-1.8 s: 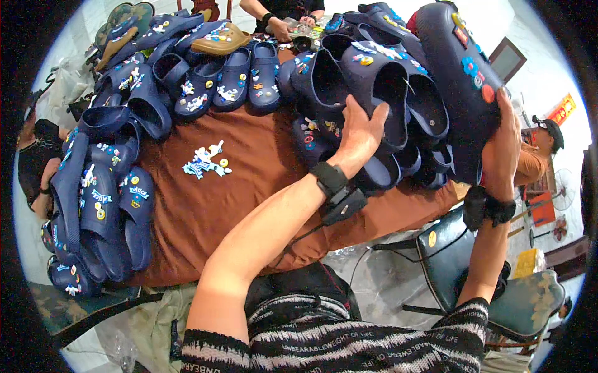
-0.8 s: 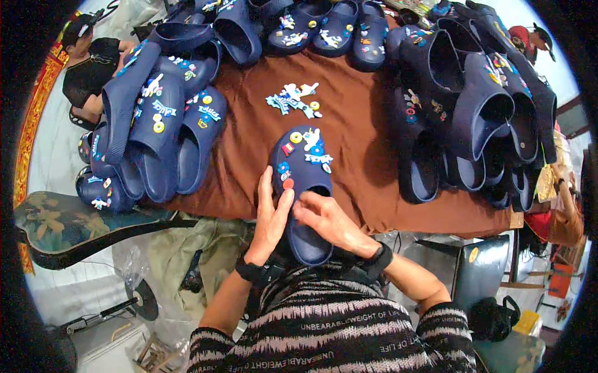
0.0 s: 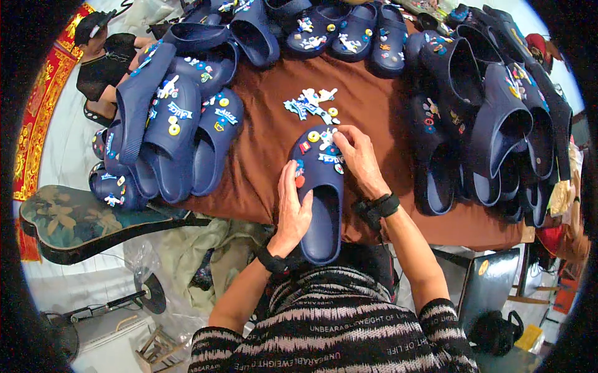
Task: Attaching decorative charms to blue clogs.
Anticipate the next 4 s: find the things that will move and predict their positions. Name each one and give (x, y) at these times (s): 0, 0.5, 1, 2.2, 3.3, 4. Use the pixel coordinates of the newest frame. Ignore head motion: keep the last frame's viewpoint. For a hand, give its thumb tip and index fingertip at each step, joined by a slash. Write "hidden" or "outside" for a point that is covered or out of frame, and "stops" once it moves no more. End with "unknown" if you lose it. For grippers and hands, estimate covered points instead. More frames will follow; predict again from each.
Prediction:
white rabbit charm: (327, 138) (325, 138) hidden (338, 125) stops
left hand: (308, 192)/(293, 161) (313, 191)/(308, 157) stops
right hand: (333, 135)/(336, 132) (327, 131)/(334, 133) (313, 144)/(311, 136) (339, 137)/(336, 135) (335, 142)/(339, 139) (330, 153)/(340, 143)

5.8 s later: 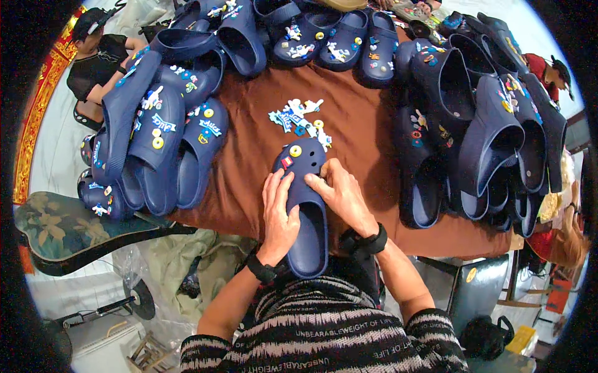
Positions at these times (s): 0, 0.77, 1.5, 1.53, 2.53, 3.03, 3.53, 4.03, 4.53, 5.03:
left hand: (294, 207)/(290, 174) (292, 206)/(290, 173) (294, 206)/(291, 174) (294, 206)/(290, 174) (291, 207)/(273, 171) (288, 208)/(275, 172) (281, 208)/(279, 176) (286, 211)/(262, 174) (286, 200)/(258, 162) (287, 204)/(258, 167)
right hand: (320, 173)/(326, 174) (340, 154)/(336, 163) (288, 158)/(297, 152) (289, 158)/(298, 151) (279, 167)/(282, 161) (283, 172)/(289, 166) (316, 115)/(317, 118) (324, 151)/(321, 154) (272, 183)/(275, 179) (270, 190)/(269, 182)

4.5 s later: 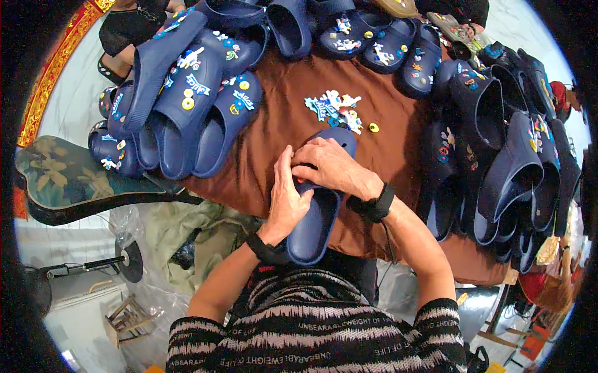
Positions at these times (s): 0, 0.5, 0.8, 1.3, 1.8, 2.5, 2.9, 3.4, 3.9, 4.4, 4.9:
white rabbit charm: (353, 122) (353, 122) (353, 122) (353, 122) (353, 122) (353, 122) (353, 122) (353, 122) (353, 122) (351, 114) (353, 109)
round orange-red charm: (301, 179) hidden hidden hidden hidden hidden (325, 123) stops
left hand: (306, 189)/(288, 145) (307, 193)/(286, 150) (306, 192)/(286, 149) (300, 193)/(287, 151) (297, 194)/(286, 151) (309, 192)/(295, 149) (379, 318)/(425, 265) outside/(511, 324) (302, 182)/(302, 159) (319, 189)/(308, 155) (326, 197)/(316, 162)
right hand: (298, 169)/(301, 165) (293, 175)/(293, 168) (292, 175)/(303, 172) (291, 180)/(300, 177) (291, 173)/(307, 172) (319, 123)/(329, 134) (348, 90)/(351, 96) (358, 129)/(360, 132) (367, 130)/(364, 132) (355, 120)/(361, 115) (356, 117)/(363, 120)

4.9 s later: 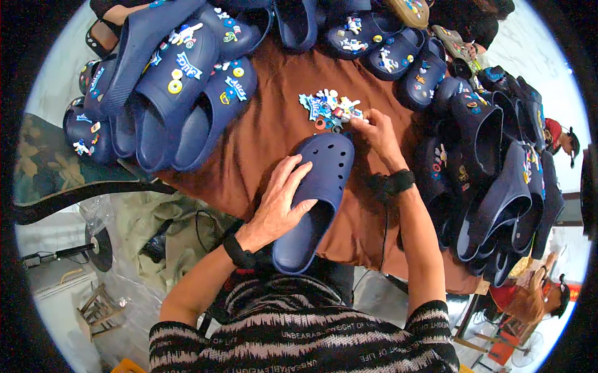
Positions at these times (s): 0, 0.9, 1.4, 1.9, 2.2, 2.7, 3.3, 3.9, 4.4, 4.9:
white rabbit charm: (356, 115) (338, 152) stops
yellow ring charm: hidden (368, 126) (368, 126) (368, 126) (371, 122) (357, 166) (333, 158) (348, 168) (344, 165) (339, 167)
right hand: (352, 120)/(357, 124) (345, 150)/(357, 163) (346, 161)/(350, 148) (353, 148)/(356, 140) (370, 130)/(373, 119) (360, 167)/(353, 173) (333, 160)/(331, 163) (351, 166)/(347, 179) (343, 164)/(351, 182) (335, 165)/(350, 177)

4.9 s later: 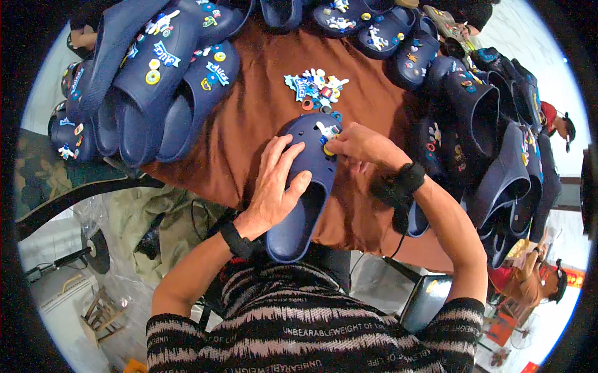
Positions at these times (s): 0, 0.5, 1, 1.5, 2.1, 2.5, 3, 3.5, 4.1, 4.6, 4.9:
blue flower charm: (337, 116) (337, 116) (348, 120) (334, 156) (327, 160) stops
right hand: (324, 146)/(341, 159) (344, 123)/(346, 123) (349, 126)/(353, 124) (335, 165)/(338, 158) (331, 171)/(329, 162) (335, 165)/(332, 154) (347, 180)/(329, 161) (335, 168)/(330, 153) (347, 152)/(342, 144) (336, 101)/(336, 97) (331, 107)/(331, 98)

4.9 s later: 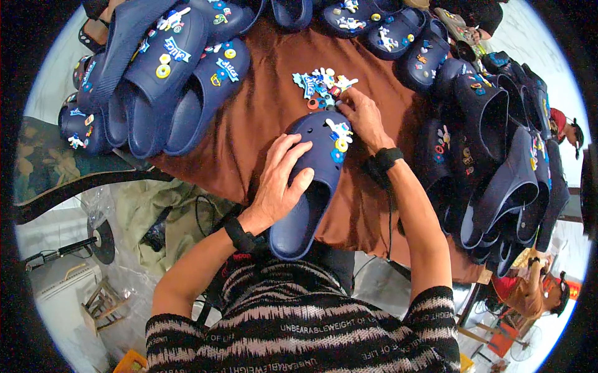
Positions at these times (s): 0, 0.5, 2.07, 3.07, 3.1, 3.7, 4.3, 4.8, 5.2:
small round white charm: (339, 103) (362, 149) (339, 170) stops
yellow ring charm: (345, 93) (345, 93) (345, 93) (340, 103) (336, 107) (323, 122) (326, 122) (317, 130) (313, 130)
right hand: (340, 106)/(341, 97) (363, 146)/(358, 148) (358, 117)/(364, 124) (338, 105)/(341, 103) (334, 110)/(336, 108) (325, 124)/(324, 114) (329, 123)/(325, 110) (318, 129)/(322, 116) (318, 132)/(324, 123)

